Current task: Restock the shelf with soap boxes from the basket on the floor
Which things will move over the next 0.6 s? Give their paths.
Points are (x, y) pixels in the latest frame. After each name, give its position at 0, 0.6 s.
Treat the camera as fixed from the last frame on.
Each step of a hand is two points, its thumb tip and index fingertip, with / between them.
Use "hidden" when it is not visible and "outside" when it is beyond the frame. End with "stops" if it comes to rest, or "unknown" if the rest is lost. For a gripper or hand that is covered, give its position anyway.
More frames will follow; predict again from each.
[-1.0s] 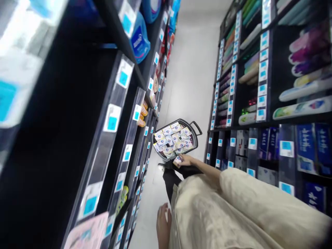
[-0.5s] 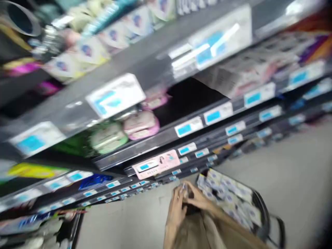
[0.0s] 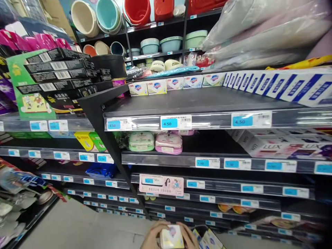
left hand: outside/(171, 231) outside/(176, 227)
right hand: (181, 225)/(179, 225) (190, 233)/(186, 236)

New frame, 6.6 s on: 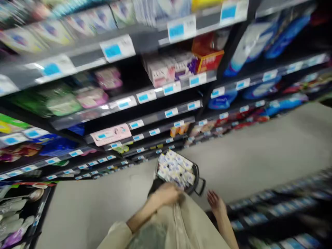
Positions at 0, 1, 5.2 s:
left hand: (177, 201)/(178, 201) (166, 193)/(169, 190) unknown
right hand: (212, 179)/(208, 179) (196, 183)/(197, 184) unknown

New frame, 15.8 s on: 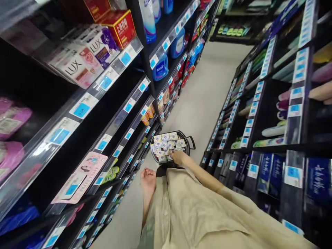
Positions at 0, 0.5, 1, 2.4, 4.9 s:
left hand: (145, 169)/(145, 169) (140, 173)/(140, 172) (162, 179)/(161, 179) (157, 175)/(158, 175) (122, 185)/(109, 175)
right hand: (173, 158)/(168, 156) (165, 162)/(163, 160) (166, 157)/(168, 154) (168, 140)/(167, 136) (168, 156)/(170, 152)

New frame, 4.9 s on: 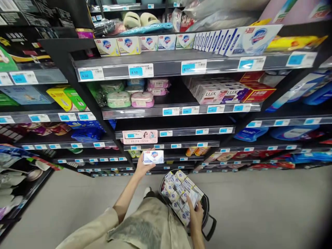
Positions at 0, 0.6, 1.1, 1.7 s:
white and blue soap box: (192, 200) (194, 206) (193, 203) (192, 200)
right hand: (188, 196)/(190, 196) (193, 201)/(192, 200) unknown

